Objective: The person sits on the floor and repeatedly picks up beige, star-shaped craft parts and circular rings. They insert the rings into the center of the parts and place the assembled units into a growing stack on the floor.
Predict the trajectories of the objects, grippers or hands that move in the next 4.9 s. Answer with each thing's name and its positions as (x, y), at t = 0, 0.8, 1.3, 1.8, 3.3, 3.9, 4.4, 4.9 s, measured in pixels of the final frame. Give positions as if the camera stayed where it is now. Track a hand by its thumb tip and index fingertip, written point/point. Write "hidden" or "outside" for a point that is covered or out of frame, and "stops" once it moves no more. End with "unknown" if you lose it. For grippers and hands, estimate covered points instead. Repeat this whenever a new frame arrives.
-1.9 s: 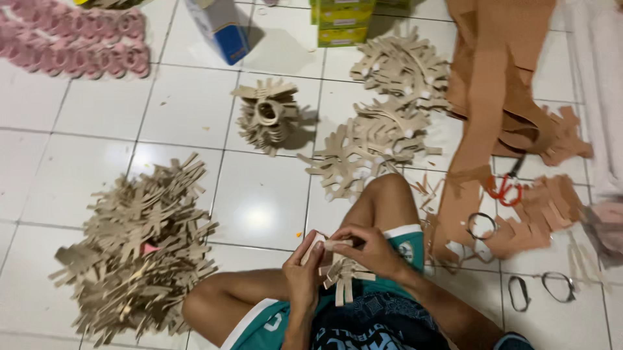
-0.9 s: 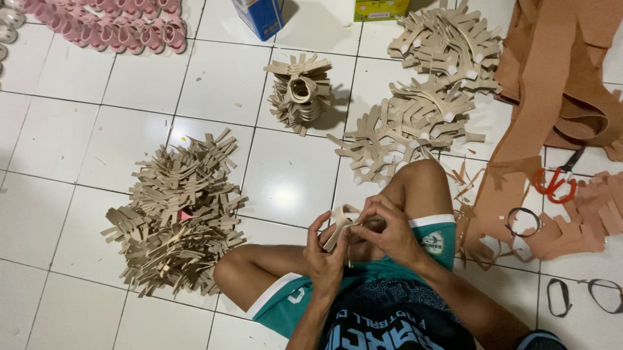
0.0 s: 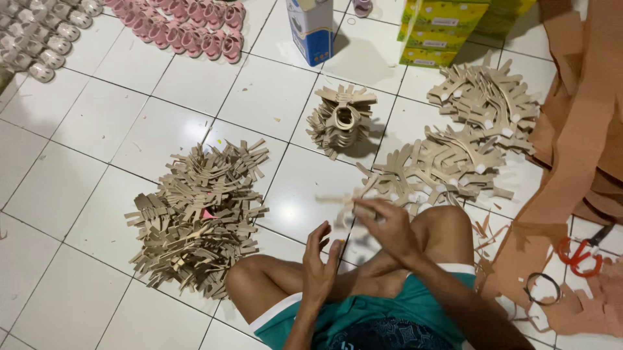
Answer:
beige looped sandal upper: (349, 207) (348, 119) stops
beige branched ankle strap: hidden hidden (412, 158) hidden (362, 274) (396, 260) (354, 249) (370, 261)
beige fringed sandal piece: hidden hidden (247, 160) (255, 155) (355, 277) (367, 299) (355, 274) (362, 293)
left hand: (335, 242)/(327, 226) (303, 245)/(304, 240) (240, 178)/(239, 177) (256, 153)/(249, 145) (353, 255)/(354, 258) (353, 285)/(350, 279) (338, 252)/(339, 237) (349, 269)/(351, 259)
right hand: (357, 215)/(356, 200) (348, 122)/(362, 110) (408, 161)/(418, 155) (430, 210)/(438, 202) (360, 263)/(357, 250) (383, 243)/(379, 240) (359, 250)/(353, 248) (360, 267)/(357, 263)

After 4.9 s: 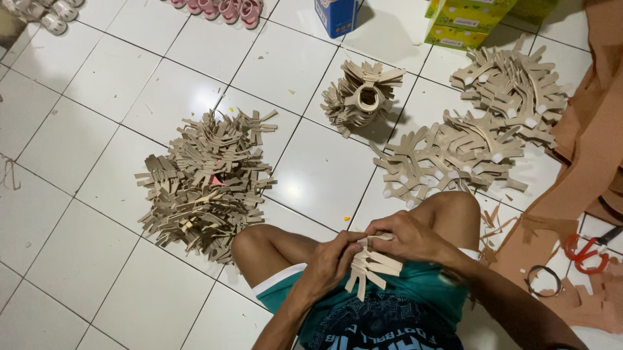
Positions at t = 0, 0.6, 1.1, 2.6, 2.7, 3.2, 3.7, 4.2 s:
beige branched ankle strap: (380, 237) (363, 251) (357, 249) (367, 282) (376, 274) (347, 223) stops
beige fringed sandal piece: (370, 267) (367, 281) (363, 278) (373, 299) (380, 301) (374, 257) (359, 250) (349, 202)
left hand: (359, 243)/(361, 234) (361, 254)/(359, 249) (361, 256)/(363, 243) (359, 247)/(357, 222) (367, 252)/(372, 237) (349, 220)/(341, 202) (358, 234)/(348, 213) (358, 224)/(346, 215)
right hand: (369, 243)/(366, 239) (367, 258)/(368, 249) (366, 257)/(364, 245) (373, 262)/(362, 255) (382, 261)/(374, 258) (372, 227)/(369, 219) (366, 227)/(372, 220) (360, 225)/(361, 206)

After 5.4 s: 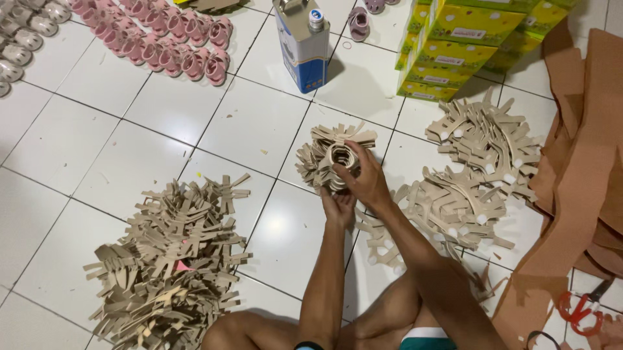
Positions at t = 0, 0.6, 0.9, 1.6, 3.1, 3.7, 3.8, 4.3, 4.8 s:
stack of beige sandal uppers: (334, 157) (314, 155) (318, 155) stops
beige branched ankle strap: (342, 157) (312, 161) (321, 162) stops
beige fringed sandal piece: (349, 137) (318, 138) (328, 138) stops
beige branched ankle strap: hidden hidden hidden (415, 197) (328, 300) (343, 284) (346, 282) (359, 269) (334, 318)
beige fringed sandal piece: hidden hidden hidden (226, 188) (226, 188) (232, 183) (229, 184) (303, 269) outside
left hand: (319, 179)/(338, 175) (299, 176)/(318, 170) (299, 180)/(324, 179) (307, 243)/(315, 240) (331, 299)/(321, 288) (239, 183)/(224, 163) (237, 179)/(220, 162) (288, 250)/(285, 231) (321, 333)/(320, 310)
right hand: (335, 167)/(348, 142) (305, 177)/(318, 149) (307, 183)/(329, 140) (408, 196)/(417, 192) (335, 309)/(333, 298) (374, 278)/(372, 275) (378, 276)/(376, 273) (348, 252)/(341, 247) (340, 321)/(333, 321)

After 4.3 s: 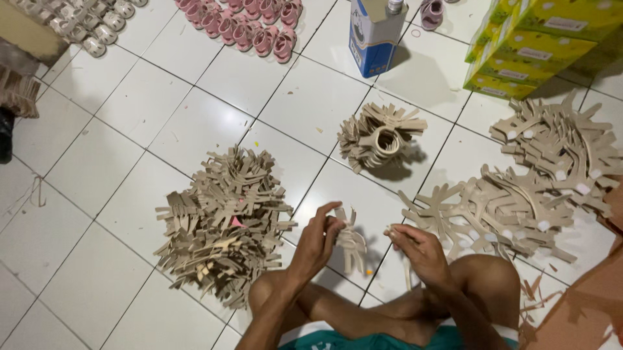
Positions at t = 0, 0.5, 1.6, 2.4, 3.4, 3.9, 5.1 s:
beige branched ankle strap: (403, 255) (379, 289) (377, 309) (417, 313) (377, 333) (362, 272) (377, 286)
beige fringed sandal piece: (350, 243) (375, 326) (379, 346) outside outside (399, 319) (375, 249)
left hand: (338, 224)/(337, 206) (367, 301)/(368, 281) (380, 320)/(373, 306) (388, 335)/(387, 317) (369, 318)/(368, 289) (334, 272)/(351, 267) (374, 302)/(342, 280)
right hand: (395, 236)/(387, 231) (385, 295)/(377, 295) (388, 336)/(385, 315) (397, 337)/(401, 325) (394, 340)/(381, 323) (403, 292)/(395, 283) (385, 282)/(380, 259)

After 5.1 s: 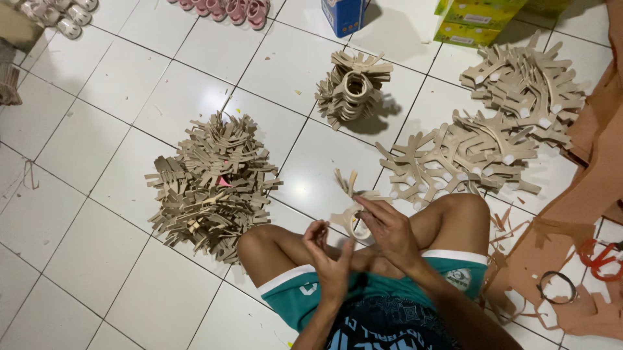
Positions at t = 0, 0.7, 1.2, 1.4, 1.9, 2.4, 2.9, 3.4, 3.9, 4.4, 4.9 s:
stack of beige sandal uppers: (351, 89) (351, 89) (351, 89) (351, 89) (347, 90) (352, 99) (352, 87) (352, 83) (357, 76) (353, 106) (358, 96)
beige branched ankle strap: (356, 224) (372, 129) (365, 89) (366, 89) (346, 95) (354, 110) (366, 81) (381, 80) (395, 58) hidden hidden
beige fringed sandal piece: (350, 188) (390, 103) (382, 70) (381, 70) (357, 71) (365, 81) (370, 64) (373, 58) (386, 38) hidden hidden
left hand: (353, 237)/(323, 220) (334, 227)/(332, 220) (327, 240)/(332, 235) (329, 236)/(334, 232) (331, 234)/(335, 230) (332, 232)/(336, 228) (338, 131)/(353, 137) (330, 100)/(343, 91) (326, 92)/(334, 87) (338, 112)/(316, 114) (329, 124)/(325, 129)
right hand: (362, 217)/(357, 198) (380, 122)/(383, 110) (367, 87)/(375, 77) (371, 85)/(379, 74) (344, 90)/(353, 76) (387, 103)/(391, 91) (359, 105)/(369, 85) (367, 102)/(381, 84) (375, 77)/(392, 64) (383, 93)/(407, 93) (358, 112)/(382, 78)

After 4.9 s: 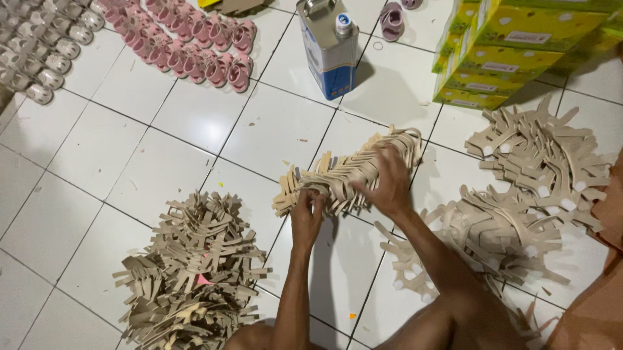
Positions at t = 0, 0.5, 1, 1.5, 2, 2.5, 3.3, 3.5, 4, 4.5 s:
stack of beige sandal uppers: (350, 172) (350, 170) (366, 167) (362, 164) (375, 155) (369, 159) stops
beige looped sandal upper: (293, 191) (290, 193) (290, 192) (312, 183) (335, 178) (326, 186) stops
beige branched ankle strap: hidden hidden hidden hidden hidden (417, 231) (390, 327) (361, 344) outside (405, 329)
beige fringed sandal piece: hidden hidden hidden hidden hidden hidden hidden hidden (244, 229) (330, 285)
left hand: (321, 197)/(316, 201) (327, 185)/(313, 183) (307, 199)/(305, 203) (334, 182)/(332, 192) (354, 184)/(351, 182) (317, 215)/(313, 214) (354, 328)/(354, 321) (343, 345)/(338, 334) (258, 226)/(248, 217) (311, 268)/(308, 247)
right hand: (351, 185)/(377, 148) (339, 196)/(345, 164) (336, 196)/(344, 165) (345, 184)/(354, 157) (391, 159)/(411, 140) (409, 242)/(421, 231) (361, 343)/(363, 327) outside/(348, 341) (396, 339)/(395, 327) (406, 294)/(400, 288)

